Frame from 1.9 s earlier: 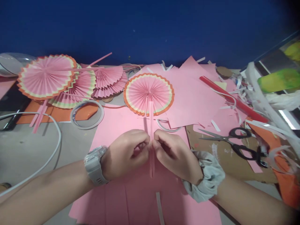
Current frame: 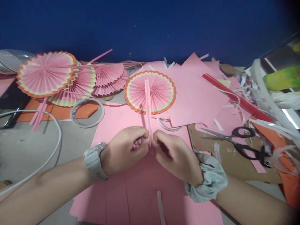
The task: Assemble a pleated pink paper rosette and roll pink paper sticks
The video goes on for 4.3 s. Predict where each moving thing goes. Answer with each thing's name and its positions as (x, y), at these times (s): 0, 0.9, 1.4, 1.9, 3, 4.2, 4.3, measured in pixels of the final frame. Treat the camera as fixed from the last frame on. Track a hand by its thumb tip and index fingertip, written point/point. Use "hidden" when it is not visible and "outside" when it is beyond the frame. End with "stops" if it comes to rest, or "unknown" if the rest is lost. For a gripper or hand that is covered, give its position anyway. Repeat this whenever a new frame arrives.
narrow folded pink paper stick: (149, 117) (149, 111) (149, 111) (155, 112) (178, 113) (156, 131) (156, 130)
left hand: (144, 141)/(142, 146) (144, 145)/(142, 150) (146, 146)/(143, 153) (153, 150)/(148, 153) (156, 141)/(150, 152) (156, 138)/(152, 148) (155, 137)/(153, 149)
right hand: (158, 147)/(160, 151) (158, 144)/(161, 148) (155, 146)/(162, 150) (159, 148)/(159, 153) (161, 126)/(160, 133) (157, 130)/(150, 133) (158, 131)/(149, 130)

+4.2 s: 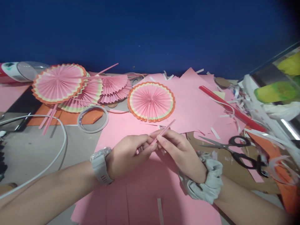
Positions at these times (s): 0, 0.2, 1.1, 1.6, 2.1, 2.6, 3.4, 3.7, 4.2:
narrow folded pink paper stick: (157, 137) (157, 137) (156, 136) (155, 140) (154, 140) (154, 140) (155, 142) (163, 138) (189, 121)
left hand: (157, 144)/(154, 154) (156, 144)/(154, 155) (150, 143)/(149, 143) (158, 143)/(155, 160) (156, 142)/(156, 157) (157, 142)/(156, 157) (158, 142)/(159, 157) (157, 144)/(158, 157) (160, 149)/(157, 162)
right hand: (158, 137)/(151, 139) (159, 138)/(150, 137) (160, 135)/(157, 136) (155, 136)/(158, 144) (158, 135)/(159, 141) (162, 131)/(162, 139) (160, 135)/(163, 144) (181, 118)/(181, 132) (225, 95)/(213, 117)

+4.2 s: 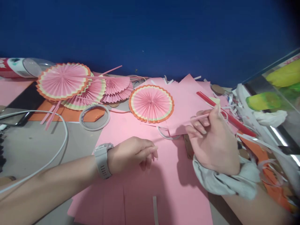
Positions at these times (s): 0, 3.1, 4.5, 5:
narrow folded pink paper stick: (187, 123) (153, 144) (158, 134) (156, 139)
right hand: (219, 101)/(208, 120) (160, 129)/(160, 138) (159, 132)/(160, 135) (153, 137)/(156, 142)

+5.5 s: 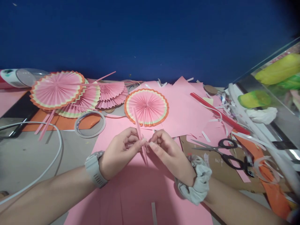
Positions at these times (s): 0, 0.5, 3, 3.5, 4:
narrow folded pink paper stick: (140, 136) (132, 135) (138, 153) stops
left hand: (146, 140)/(143, 139) (131, 125)/(130, 129) unknown
right hand: (151, 143)/(153, 144) (143, 159)/(151, 163) (144, 157)/(146, 161) stops

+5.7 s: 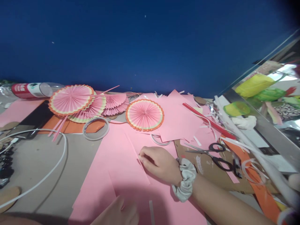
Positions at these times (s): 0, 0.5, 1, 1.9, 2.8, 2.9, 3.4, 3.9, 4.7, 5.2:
wide pink paper strip: (105, 191) (138, 161) (152, 145) (146, 154) (139, 163) (138, 164) (147, 153) (145, 153) (138, 166) (135, 172)
right hand: (142, 158)/(143, 162) (154, 142)/(149, 150) (163, 133)/(163, 141) (147, 150)/(147, 159) (146, 172)/(138, 157) (146, 173)/(137, 158) (147, 149)/(147, 151) (149, 142)/(152, 147) (148, 142)/(152, 148) (149, 143)/(152, 151)

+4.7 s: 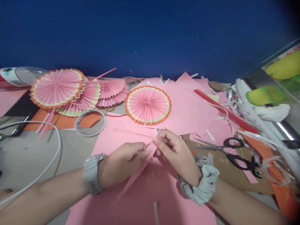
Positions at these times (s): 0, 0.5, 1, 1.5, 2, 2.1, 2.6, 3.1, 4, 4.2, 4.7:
wide pink paper strip: (141, 166) (137, 173) (135, 175) (135, 176) (134, 177) (134, 177) (134, 177) (141, 166) (144, 163) (144, 163) (142, 165)
left hand: (152, 150)/(147, 165) (152, 147)/(150, 165) (149, 149)/(145, 165) (148, 148)/(143, 165) (146, 149)/(140, 164) (147, 148)/(140, 163) (148, 146)/(145, 164) (151, 149)/(142, 165) (151, 150)/(142, 166) (151, 151)/(142, 167) (152, 151)/(144, 168)
right hand: (152, 140)/(157, 146) (153, 141)/(157, 150) (154, 143)/(158, 153) (154, 143)/(158, 154) (154, 143)/(160, 154) (154, 142)/(162, 154) (151, 143)/(161, 154) (157, 137)/(164, 150) (160, 134)/(167, 148) (161, 135)/(167, 149) (155, 141)/(164, 155)

